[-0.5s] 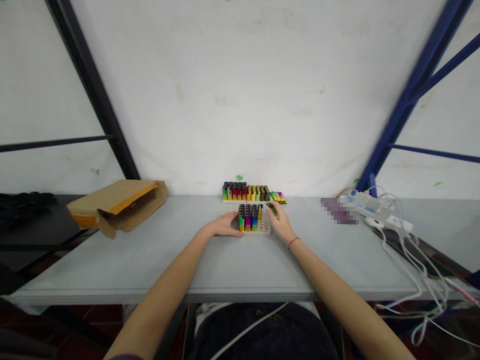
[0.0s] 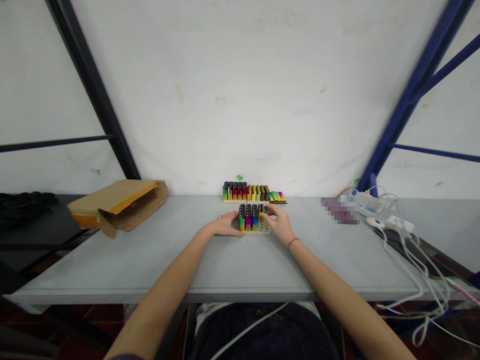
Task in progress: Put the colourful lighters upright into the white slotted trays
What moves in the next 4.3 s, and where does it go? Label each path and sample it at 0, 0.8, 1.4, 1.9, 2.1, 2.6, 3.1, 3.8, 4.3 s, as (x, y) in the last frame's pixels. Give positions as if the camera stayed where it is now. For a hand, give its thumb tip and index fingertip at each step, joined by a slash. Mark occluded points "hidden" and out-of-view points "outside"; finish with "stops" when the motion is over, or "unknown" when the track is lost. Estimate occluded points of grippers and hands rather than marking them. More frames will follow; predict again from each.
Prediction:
green and yellow lighter: hidden hidden (279, 202) (280, 207) (280, 212) (277, 212) (273, 218) stops
right hand: (261, 214)/(262, 208) (275, 202)/(272, 196) (277, 205)/(279, 198) (278, 211)/(280, 202) (279, 216)/(281, 209) (276, 214)/(277, 210) (282, 210)/(281, 213) (286, 204)/(286, 207) (301, 200)/(297, 209)

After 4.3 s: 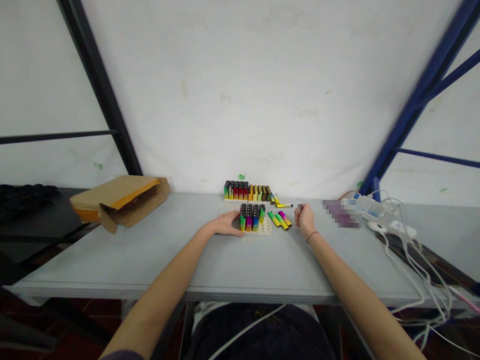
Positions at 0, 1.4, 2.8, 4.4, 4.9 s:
pale yellow gradient lighter: (299, 210) hidden (262, 219) stops

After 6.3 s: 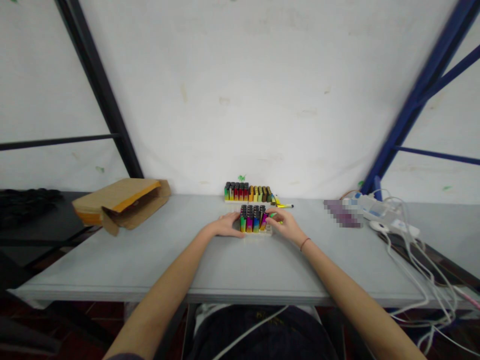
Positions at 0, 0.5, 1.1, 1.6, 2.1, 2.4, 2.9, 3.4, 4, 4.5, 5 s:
green and yellow lighter: (282, 223) (282, 223) (282, 223) (283, 209) (295, 213) (298, 214) (298, 213) (301, 212) (299, 212) (274, 218) (266, 222)
right hand: (267, 220)/(265, 214) (285, 215)/(284, 217) (280, 220)/(283, 226) (283, 213)/(281, 212) (295, 204)/(293, 214) (298, 206)/(297, 216) (299, 205)/(298, 216) (303, 205)/(301, 215) (302, 202)/(297, 213) (277, 214)/(273, 216) (266, 223)/(268, 216)

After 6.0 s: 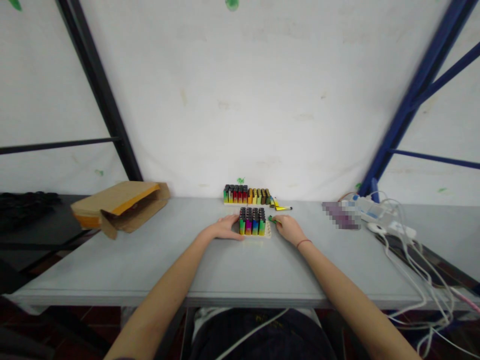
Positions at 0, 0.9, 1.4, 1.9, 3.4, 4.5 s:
green and yellow lighter: (275, 221) (284, 218) (287, 216) (290, 215) (271, 216) (269, 217)
right hand: (278, 223)/(271, 221) (283, 211)/(284, 223) unknown

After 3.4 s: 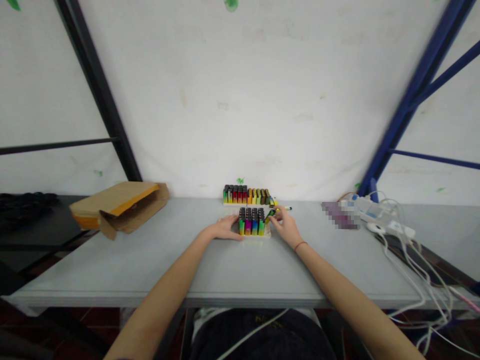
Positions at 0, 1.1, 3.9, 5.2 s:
right hand: (270, 218)/(271, 209) (271, 207)/(271, 200) (295, 205)/(293, 216) unknown

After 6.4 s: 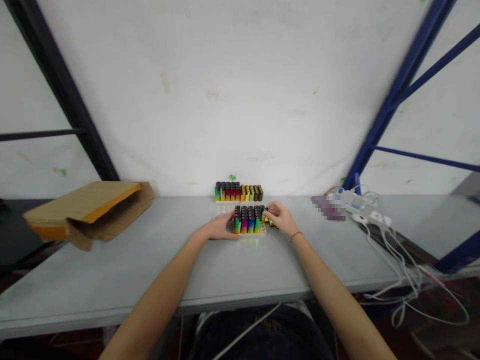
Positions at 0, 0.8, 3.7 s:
right hand: (264, 213)/(265, 209) (274, 216)/(277, 221) unknown

